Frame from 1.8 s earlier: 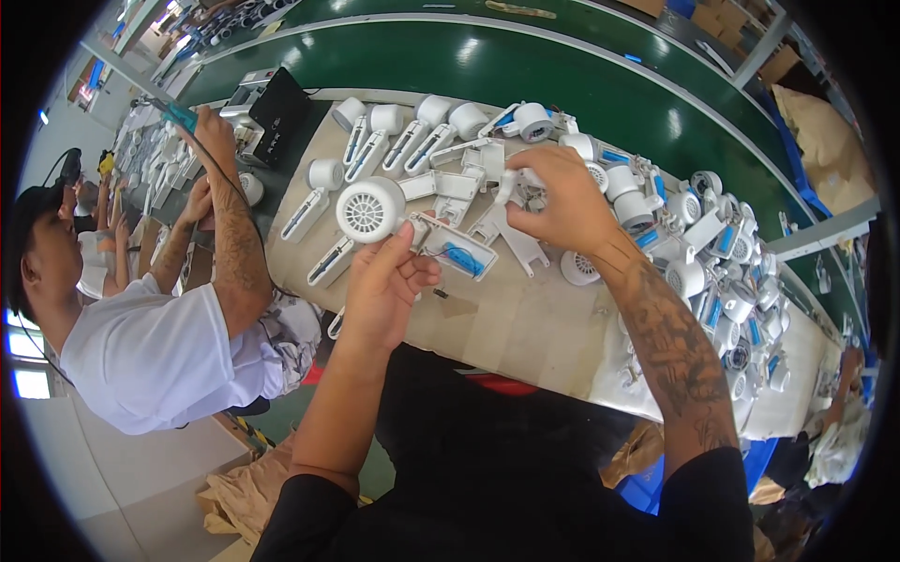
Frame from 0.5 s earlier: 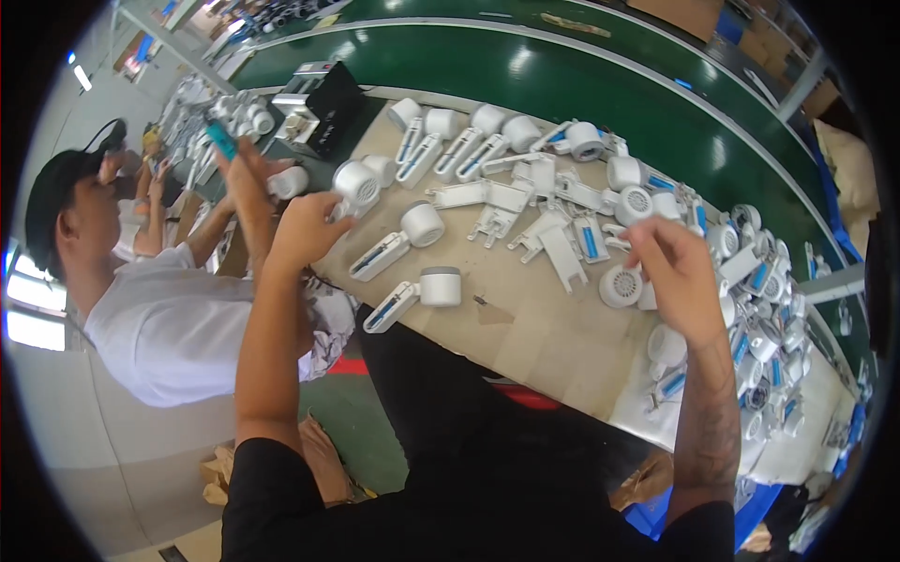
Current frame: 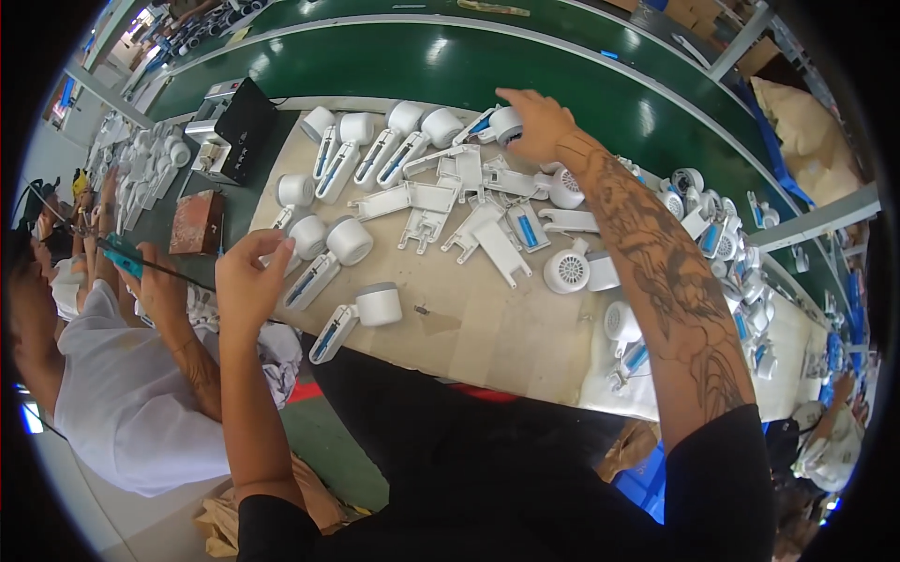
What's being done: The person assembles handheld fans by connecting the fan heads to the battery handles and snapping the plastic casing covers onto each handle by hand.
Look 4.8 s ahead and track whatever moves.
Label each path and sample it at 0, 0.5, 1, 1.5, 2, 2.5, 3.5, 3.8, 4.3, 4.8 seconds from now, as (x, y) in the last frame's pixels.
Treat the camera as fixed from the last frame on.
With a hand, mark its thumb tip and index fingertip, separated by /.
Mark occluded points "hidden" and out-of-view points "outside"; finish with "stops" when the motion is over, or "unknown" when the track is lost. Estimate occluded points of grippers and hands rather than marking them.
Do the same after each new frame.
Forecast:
white handheld fan: (498, 126) (542, 159) (576, 276) (619, 277) (621, 303) (558, 301) (434, 249) (438, 264) (454, 261) (287, 178)
white plastic handle cover: hidden hidden hidden hidden hidden hidden (488, 284) (499, 293) (492, 311) (274, 221)
left hand: (290, 246)/(279, 236) (494, 223)/(459, 154) (555, 267)/(543, 242) (528, 272)/(545, 271) (565, 315)/(567, 304) (528, 302)/(540, 304) (431, 254)/(460, 235) (469, 274)/(462, 240) (448, 257)/(448, 263) (289, 198)/(274, 193)
right hand: (513, 138)/(505, 110) (561, 185)/(558, 134) (566, 311)/(582, 246) (643, 257)/(660, 186) (634, 259)/(628, 197) (537, 265)/(519, 214) (506, 288)/(492, 294) (508, 295)/(497, 298) (501, 338)/(497, 332) (581, 218)/(593, 201)

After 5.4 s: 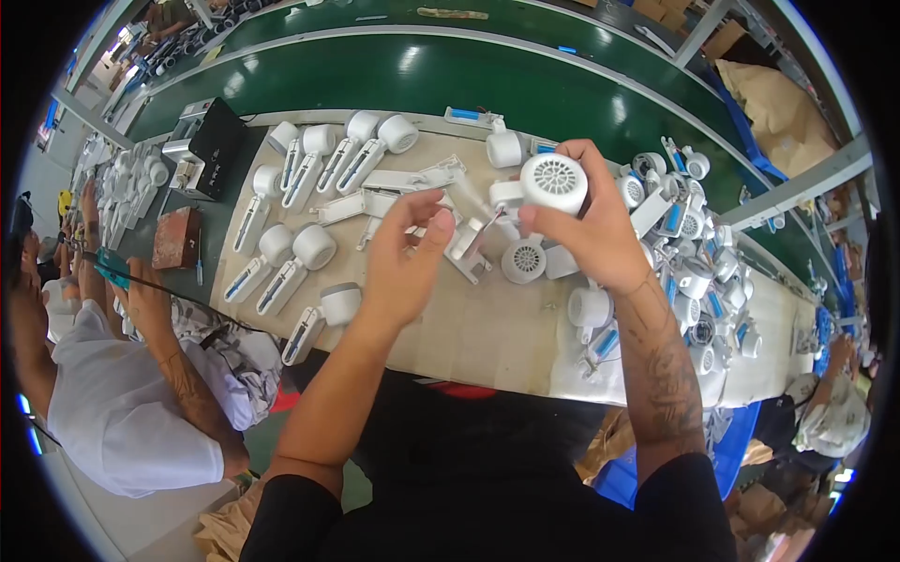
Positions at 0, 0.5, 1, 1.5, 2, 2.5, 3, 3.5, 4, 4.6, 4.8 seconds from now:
white handheld fan: (537, 190) (526, 231) (544, 269) (487, 280) (312, 244) (328, 237) (381, 253) (384, 259) (216, 147) (249, 201) (249, 201)
white handheld fan: (522, 259) (522, 259) (522, 259) (522, 259) (522, 259) (522, 259) (522, 259) (522, 259) (524, 259) (530, 241) (541, 244)
white plastic handle cover: hidden hidden hidden hidden (439, 321) (445, 306) (450, 286) (442, 299) (342, 266) (242, 232) (242, 232)
left hand: (448, 217)/(439, 195) (487, 248)/(489, 236) (522, 296)/(529, 291) (482, 290)/(499, 304) (332, 250)/(346, 235) (320, 243)/(359, 228) (421, 268)/(419, 244) (410, 279)/(415, 252) (246, 173)/(232, 177) (396, 201)/(410, 175) (468, 230)/(514, 265)
right hand: (522, 211)/(549, 165) (549, 204)/(542, 171) (565, 238)/(535, 190) (472, 264)/(464, 224) (462, 307)/(445, 287) (477, 315)/(475, 302) (476, 282)/(481, 267) (448, 310)/(447, 322) (517, 273)/(518, 250) (550, 247)/(555, 175) (599, 223)/(554, 179)

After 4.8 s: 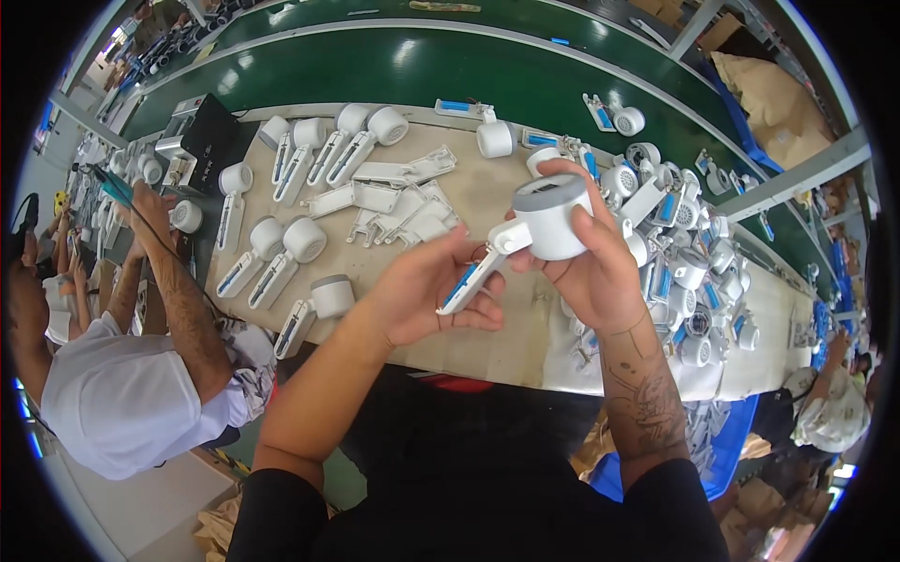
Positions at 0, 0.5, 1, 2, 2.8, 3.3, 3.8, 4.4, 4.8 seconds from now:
white handheld fan: (527, 232) (523, 250) (514, 250) (312, 239) (381, 231) (378, 227) (239, 166) (249, 182) (249, 182)
white handheld fan: (620, 118) (620, 118) (620, 118) (620, 118) (620, 118) (620, 118) (556, 93) (557, 75) (537, 187)
white plastic handle cover: hidden hidden hidden (434, 234) (454, 252) (428, 269) (328, 239) (239, 213) (239, 213)
left hand: (453, 219)/(501, 254) (481, 265)/(496, 254) (487, 274)/(497, 265) (329, 252)/(339, 236) (410, 246)/(424, 214) (394, 245)/(402, 230) (245, 192)/(233, 190) (309, 142)/(332, 142) (476, 204)/(547, 237)
right hand: (585, 208)/(540, 166) (547, 269)/(550, 195) (553, 255)/(530, 179) (443, 261)/(454, 228) (461, 263)/(445, 264) (437, 280)/(437, 295) (559, 98)/(583, 80) (573, 66)/(562, 51) (575, 165)/(551, 134)

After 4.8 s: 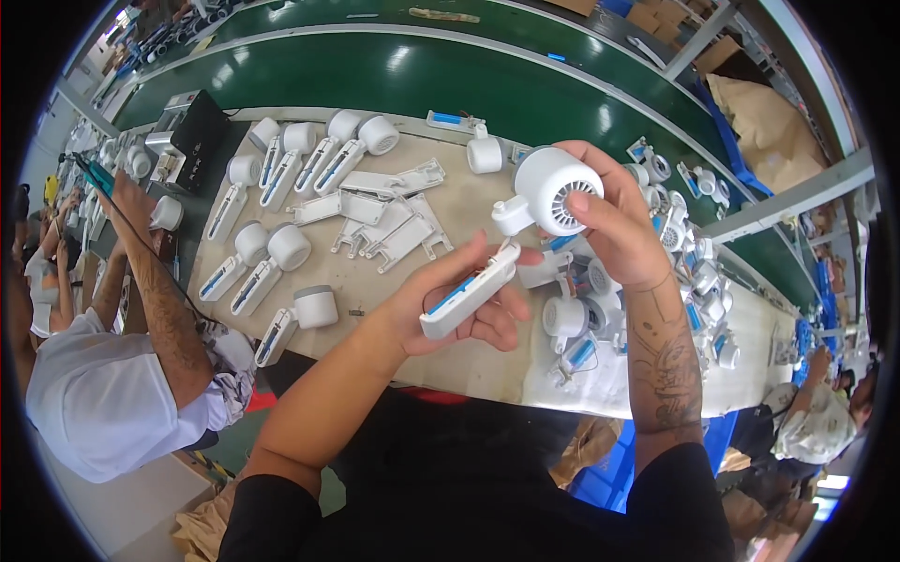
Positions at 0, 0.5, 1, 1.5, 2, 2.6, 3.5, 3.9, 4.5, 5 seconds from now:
white handheld fan: (530, 214) (526, 242) (514, 290) (306, 269) (346, 240) (413, 254) (418, 269) (376, 259) (222, 156) hidden
white handheld fan: (651, 164) (651, 164) (651, 164) (651, 164) (651, 164) (651, 164) (651, 164) (651, 164) (651, 164) (559, 108)
white plastic handle cover: (404, 240) (404, 240) (404, 240) (405, 240) (434, 231) (449, 270) (459, 287) (447, 288) hidden hidden
left hand: (466, 223)/(534, 259) (512, 280)/(518, 264) (512, 321)/(512, 303) (333, 273)/(337, 260) (390, 260)/(399, 255) (425, 267)/(440, 265) (429, 268)/(439, 254) (418, 276)/(419, 257) (238, 196)/(221, 195) (262, 201)/(254, 193)
right hand: (568, 192)/(545, 157) (555, 222)/(537, 163) (509, 263)/(485, 231) (419, 229)/(431, 207) (483, 241)/(478, 225) (465, 312)/(464, 308) (455, 301)/(453, 263) (447, 301)/(450, 303) (599, 145)/(597, 153) (574, 132)/(592, 117)

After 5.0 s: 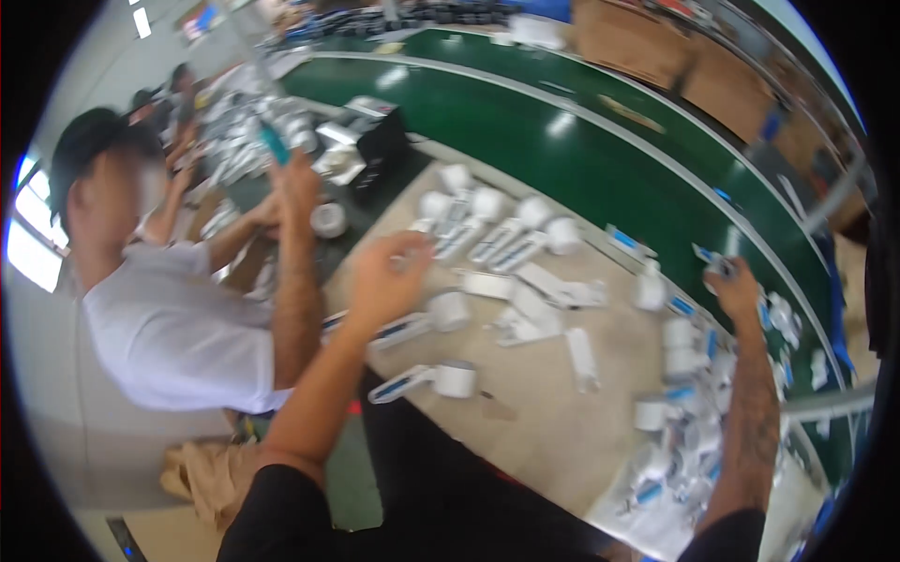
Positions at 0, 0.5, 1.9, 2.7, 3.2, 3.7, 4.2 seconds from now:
white handheld fan: (719, 264) (648, 425) (598, 495) (476, 393) (514, 360) (527, 370) (530, 372)
white plastic handle cover: (581, 358) (581, 358) (581, 358) (584, 362) (574, 403) (592, 403) (564, 410)
left hand: (432, 252)/(424, 239) (633, 375)/(639, 337) (600, 489)/(603, 475) (481, 412)/(486, 401) (517, 371)/(531, 370) (529, 376)/(545, 384) (551, 399)/(555, 386)
right hand: (716, 277)/(734, 264) (692, 385)/(671, 335) (624, 449)/(627, 420) (584, 376)/(593, 348) (592, 412)/(615, 369) (605, 425)/(620, 414) (582, 422)/(593, 411)

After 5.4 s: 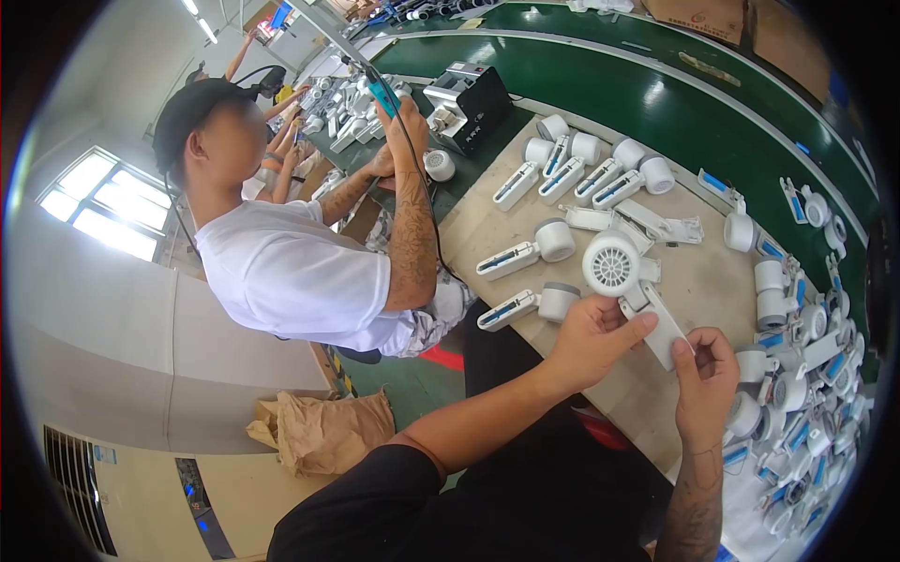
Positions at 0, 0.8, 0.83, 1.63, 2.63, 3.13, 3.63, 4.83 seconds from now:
white handheld fan: (624, 281) (533, 182) (520, 172) (535, 161) (535, 161) (535, 161) hidden hidden
white handheld fan: (735, 219) (735, 219) (735, 219) (723, 210) (748, 297) (723, 332) (553, 244) (639, 260)
white plastic handle cover: (661, 327) hidden hidden (519, 183) (519, 183) (519, 183) hidden hidden
white plastic handle cover: (679, 230) (679, 230) (679, 230) (679, 230) (679, 230) (679, 230) (684, 226) (688, 313)
left hand: (649, 317)/(651, 305) (558, 232)/(536, 232) (543, 223)/(520, 221) (501, 232)/(501, 226) (717, 329)/(734, 321) (711, 380)/(717, 365) (564, 256)/(582, 247) (626, 263)/(668, 266)
right hand: (676, 342)/(685, 344) (640, 376)/(639, 380) (650, 381)/(651, 383) (719, 238)/(734, 202) (770, 322)/(775, 234) (737, 344)/(729, 273) (690, 230)/(690, 213) (700, 333)/(705, 312)

